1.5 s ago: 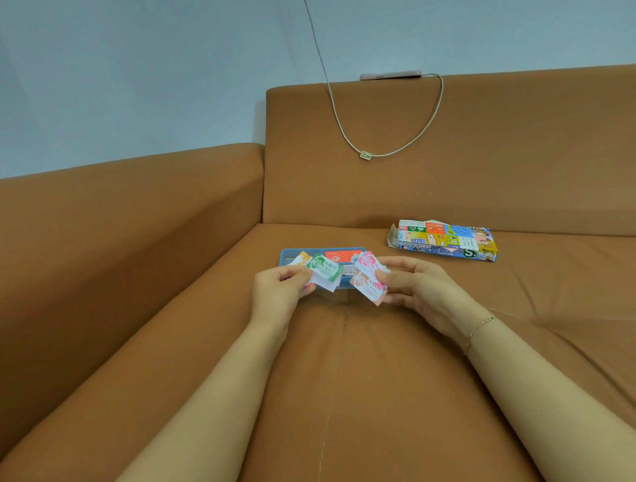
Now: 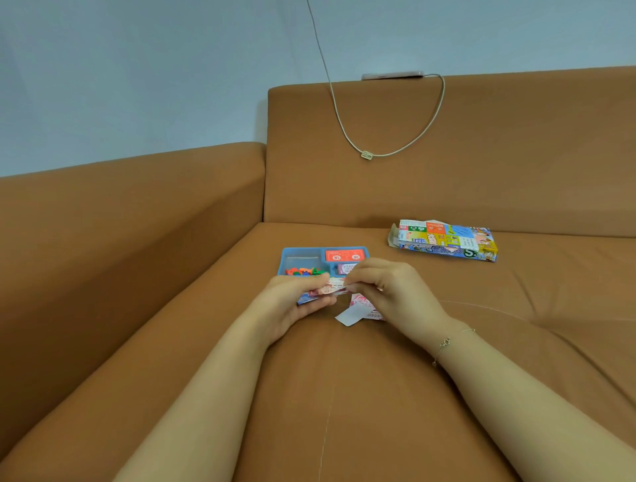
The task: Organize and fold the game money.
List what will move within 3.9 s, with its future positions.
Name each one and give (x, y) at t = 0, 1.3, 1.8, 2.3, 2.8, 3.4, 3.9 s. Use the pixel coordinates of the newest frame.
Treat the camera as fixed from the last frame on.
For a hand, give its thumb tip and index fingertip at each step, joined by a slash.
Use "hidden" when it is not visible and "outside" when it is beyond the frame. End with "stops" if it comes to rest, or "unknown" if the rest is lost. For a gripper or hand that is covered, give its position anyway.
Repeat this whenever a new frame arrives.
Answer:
stack of colorful game money: (322, 289) (325, 282) (324, 282) (332, 286) (329, 284) (328, 283) (336, 288)
pink and white game bills: (365, 300) (378, 279) (386, 262) (352, 282) (345, 275) (339, 289) (349, 293)
left hand: (330, 276)/(332, 280) (322, 279)/(323, 276) (316, 278)/(320, 280) (335, 274)/(340, 280) (332, 283)/(335, 285) (333, 285)/(336, 285) (340, 288)/(343, 289)
right hand: (351, 283)/(346, 288) (384, 286)/(387, 282) (394, 265)/(393, 266) (363, 281)/(362, 280) (361, 275)/(351, 279) (359, 294)/(346, 294) (357, 295)/(364, 288)

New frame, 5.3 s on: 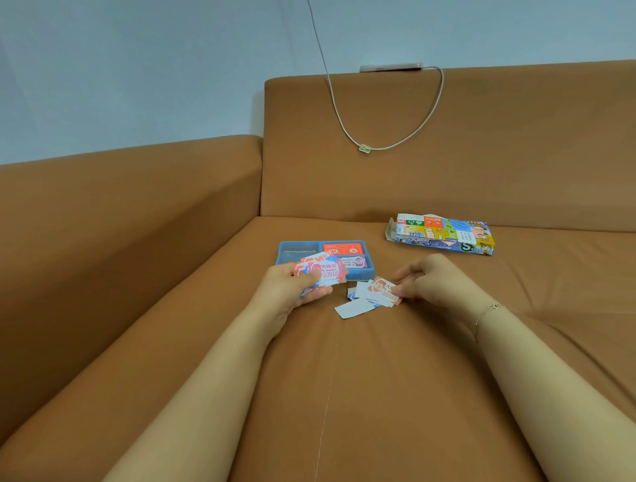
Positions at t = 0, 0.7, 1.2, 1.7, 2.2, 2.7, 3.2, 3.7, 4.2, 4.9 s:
stack of colorful game money: (321, 270) (314, 266) (313, 266) (316, 268) (319, 269) (317, 269) (326, 280) (321, 272) (315, 269) (329, 281)
green game bills with white backs: (354, 308) (348, 308) (355, 306) (380, 287) (366, 294) (377, 278) (339, 285) (330, 276) (323, 269) hidden
blue game bill: (368, 303) (368, 303) (368, 303) (368, 303) (368, 303) (368, 303) (368, 303) (368, 303) (358, 298) (346, 286)
left hand: (322, 271)/(322, 272) (313, 267)/(313, 267) (313, 267)/(311, 268) (315, 267)/(316, 270) (318, 271)/(318, 272) (317, 271)/(318, 272) (323, 276)/(334, 279) (321, 278)/(320, 270) (315, 271)/(311, 263) (331, 283)/(332, 275)
right hand: (392, 292)/(391, 285) (358, 303)/(357, 306) (355, 310)/(358, 303) (382, 296)/(388, 280) (367, 300)/(380, 290) (374, 287)/(381, 278) (358, 289)/(347, 286) (369, 269)/(361, 259) (348, 302)/(362, 298) (353, 282)/(361, 270)

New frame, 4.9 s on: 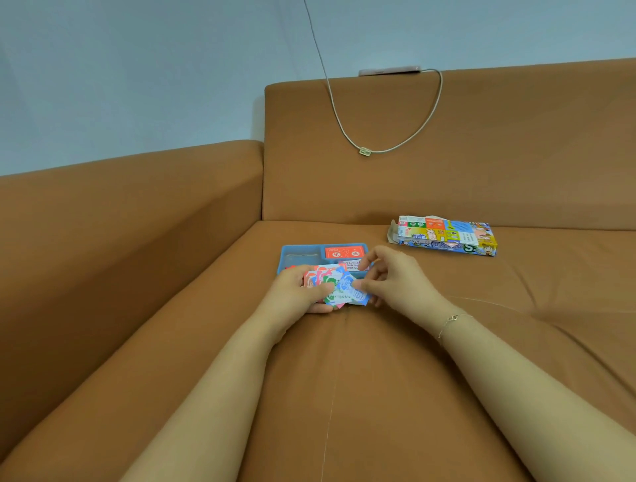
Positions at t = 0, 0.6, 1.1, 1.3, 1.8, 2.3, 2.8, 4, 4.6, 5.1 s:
stack of colorful game money: (332, 284) (309, 272) (322, 277) (334, 288) (404, 337) (407, 332) (404, 332) (392, 340) (394, 344) (435, 318)
blue game bill: (349, 290) (315, 273) (326, 278) (340, 292) hidden hidden hidden hidden hidden hidden
brown and white game bill: (347, 298) (343, 299) (358, 290) (405, 325) (467, 447) hidden hidden hidden hidden hidden
left hand: (333, 286)/(334, 278) (308, 274)/(309, 271) (319, 275)/(319, 268) (328, 288)/(328, 281) (388, 331)/(395, 332) (392, 345)/(405, 311) (410, 340)/(410, 292) (382, 331)/(379, 308) (387, 342)/(375, 346) (441, 314)/(449, 328)
right hand: (356, 285)/(363, 273) (346, 303)/(358, 294) (368, 281)/(373, 299) (398, 296)/(400, 311) (426, 358)/(439, 334) (419, 344)/(416, 350) (454, 357)/(432, 290) (435, 356)/(399, 332) (436, 356)/(399, 343) (440, 297)/(471, 327)

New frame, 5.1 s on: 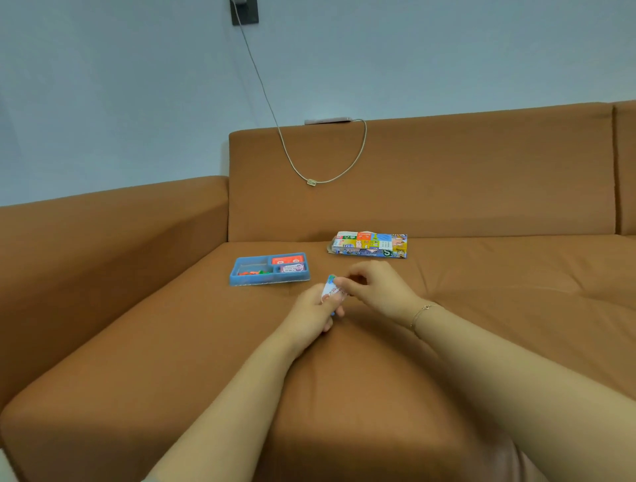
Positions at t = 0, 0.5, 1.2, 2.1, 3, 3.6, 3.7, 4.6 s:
right hand: (336, 278)/(354, 295) (336, 286)/(331, 285) (333, 288)/(339, 292) (326, 287)/(342, 293) (330, 284)/(339, 290) (320, 280)/(345, 283) (327, 281)/(344, 288) (331, 285)/(344, 288)

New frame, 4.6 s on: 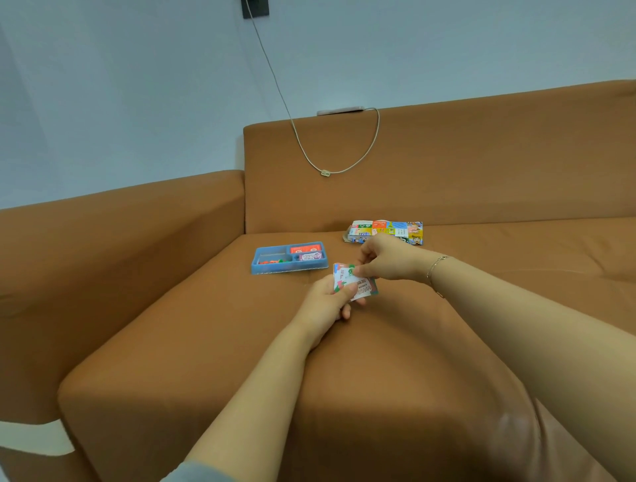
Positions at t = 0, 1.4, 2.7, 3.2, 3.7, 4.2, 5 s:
right hand: (351, 270)/(364, 272) (350, 269)/(359, 272) (344, 266)/(361, 270) (349, 268)/(356, 271) (337, 266)/(363, 269) (346, 266)/(362, 270) (348, 267)/(356, 271)

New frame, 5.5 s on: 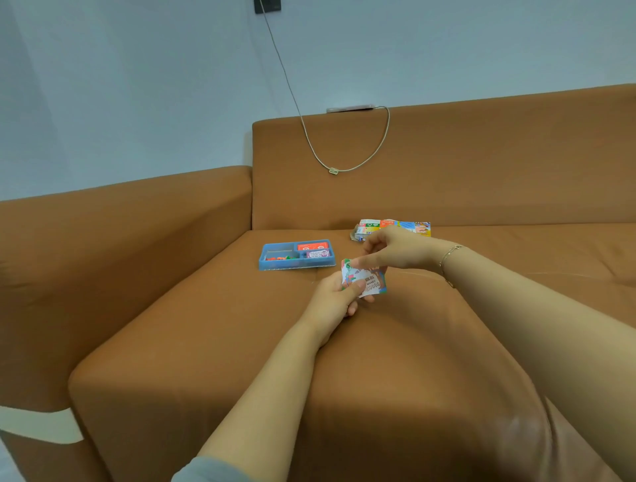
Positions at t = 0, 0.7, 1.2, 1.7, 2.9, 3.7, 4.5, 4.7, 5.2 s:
right hand: (351, 264)/(365, 265) (354, 265)/(354, 265) (347, 263)/(353, 265) (352, 262)/(348, 262) (340, 263)/(351, 267) stops

